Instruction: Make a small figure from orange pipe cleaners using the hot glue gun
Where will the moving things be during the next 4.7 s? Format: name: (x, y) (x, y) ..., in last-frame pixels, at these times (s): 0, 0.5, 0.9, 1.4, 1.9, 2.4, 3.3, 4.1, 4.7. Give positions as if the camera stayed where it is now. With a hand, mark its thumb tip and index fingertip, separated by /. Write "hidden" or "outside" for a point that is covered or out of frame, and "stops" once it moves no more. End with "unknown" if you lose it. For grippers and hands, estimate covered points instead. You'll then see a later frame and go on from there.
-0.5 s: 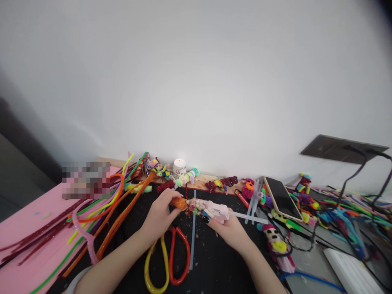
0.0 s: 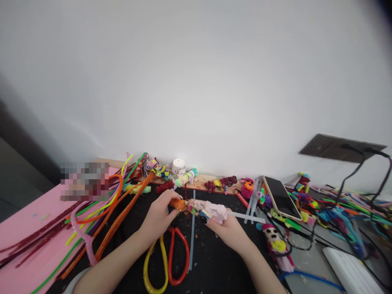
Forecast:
orange pipe cleaner roll: (178, 204) (178, 203) (178, 204) (177, 201) (179, 205) (191, 218) stops
left hand: (176, 206)/(180, 202) (179, 205)/(179, 201) (178, 206)/(180, 203) (182, 205)/(178, 198) (184, 208)/(180, 201) (188, 222)/(187, 215) (187, 219)/(195, 210) stops
right hand: (207, 220)/(198, 210) (210, 218)/(203, 215) (208, 220)/(202, 218) (212, 211)/(209, 211) (220, 216)/(213, 198) (196, 223)/(194, 215) (200, 220)/(198, 214) stops

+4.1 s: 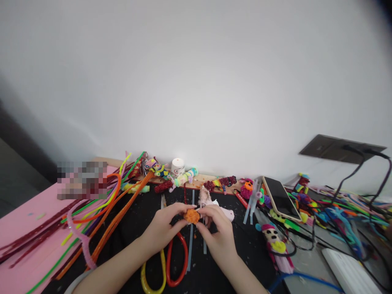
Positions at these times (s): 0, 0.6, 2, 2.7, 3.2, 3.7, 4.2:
left hand: (186, 218)/(193, 210) (185, 218)/(193, 210) (183, 218)/(185, 223) (183, 217)/(185, 223) (186, 218)/(186, 216) (188, 223)/(191, 222) (190, 227)/(192, 222)
right hand: (200, 221)/(197, 214) (200, 221)/(195, 216) (200, 222)/(196, 217) (199, 222)/(195, 220) (201, 222)/(194, 221) (202, 221)/(194, 222) (201, 222)/(193, 215)

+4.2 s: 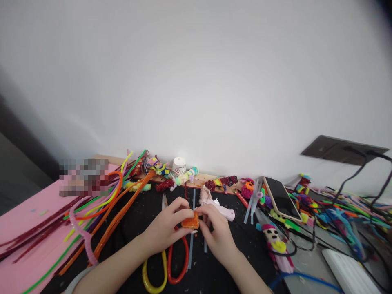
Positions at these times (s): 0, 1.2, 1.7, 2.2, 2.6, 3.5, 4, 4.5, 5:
orange pipe cleaner roll: (190, 221) (191, 221) (193, 219) (194, 219) (195, 218) (176, 198) (178, 205) stops
bright orange pipe cleaner: (115, 196) (115, 196) (115, 196) (115, 196) (115, 196) (115, 196) (115, 196) (115, 196) (133, 181)
left hand: (191, 226)/(193, 221) (190, 224)/(195, 219) (190, 221)/(197, 219) (191, 222)/(196, 225) (190, 219)/(193, 220) (178, 200)/(179, 192) (169, 192)/(171, 188) (155, 182)/(153, 175) (157, 184)/(166, 183)
right hand: (203, 221)/(195, 213) (202, 218)/(195, 213) (203, 217)/(196, 212) (203, 215)/(197, 215) (208, 212)/(200, 208) (210, 210)/(206, 203) (211, 206)/(208, 213) (211, 206)/(208, 213) (211, 206)/(208, 217)

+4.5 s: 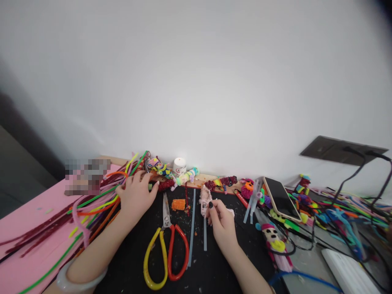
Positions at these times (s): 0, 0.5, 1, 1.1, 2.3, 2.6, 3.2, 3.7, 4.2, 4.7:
bright orange pipe cleaner: (118, 174) (135, 180) (194, 200) (193, 200) (244, 202) (243, 210) (217, 206) (213, 205) (216, 202) (221, 206)
left hand: (156, 181)/(154, 175) (158, 183)/(167, 183) (193, 232)/(199, 240) (193, 233)/(198, 242) (176, 195)/(176, 203) (184, 201)/(186, 196) (184, 198)/(182, 209) (189, 209)/(181, 221) (194, 226)/(180, 232) (196, 229)/(189, 232)
right hand: (210, 206)/(207, 212) (211, 205)/(208, 216) (199, 215)/(191, 216) (198, 215)/(191, 217) (237, 195)/(235, 194) (221, 197)/(212, 200) (202, 212)/(200, 212) (197, 222)/(198, 222) (202, 212)/(208, 226) (207, 207)/(210, 221)

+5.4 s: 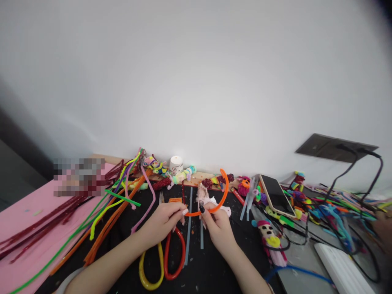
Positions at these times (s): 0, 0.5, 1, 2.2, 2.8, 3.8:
left hand: (186, 209)/(183, 224) (183, 202)/(184, 211) (184, 202)/(185, 207) (186, 206)/(187, 211) (186, 206)/(187, 209) (183, 199)/(183, 205)
right hand: (202, 209)/(204, 222) (201, 209)/(200, 221) (202, 207)/(199, 218) (202, 207)/(200, 218) (202, 207)/(200, 219) (208, 210)/(202, 204)

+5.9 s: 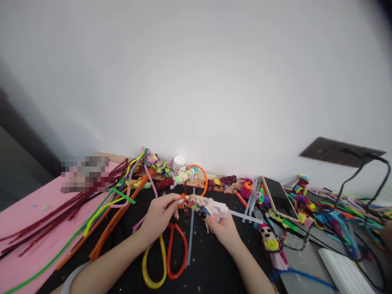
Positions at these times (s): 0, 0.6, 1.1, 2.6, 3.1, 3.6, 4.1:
bright orange pipe cleaner: (206, 183) (206, 183) (203, 180) (226, 207) stops
left hand: (181, 200)/(184, 206) (180, 199)/(183, 204) (176, 191)/(178, 195) (188, 215)/(192, 210) (190, 218)/(193, 217) (191, 223)/(195, 221) (191, 223)/(195, 223)
right hand: (205, 215)/(199, 205) (204, 216)/(198, 206) (210, 211)/(207, 208) (207, 207)/(214, 224) stops

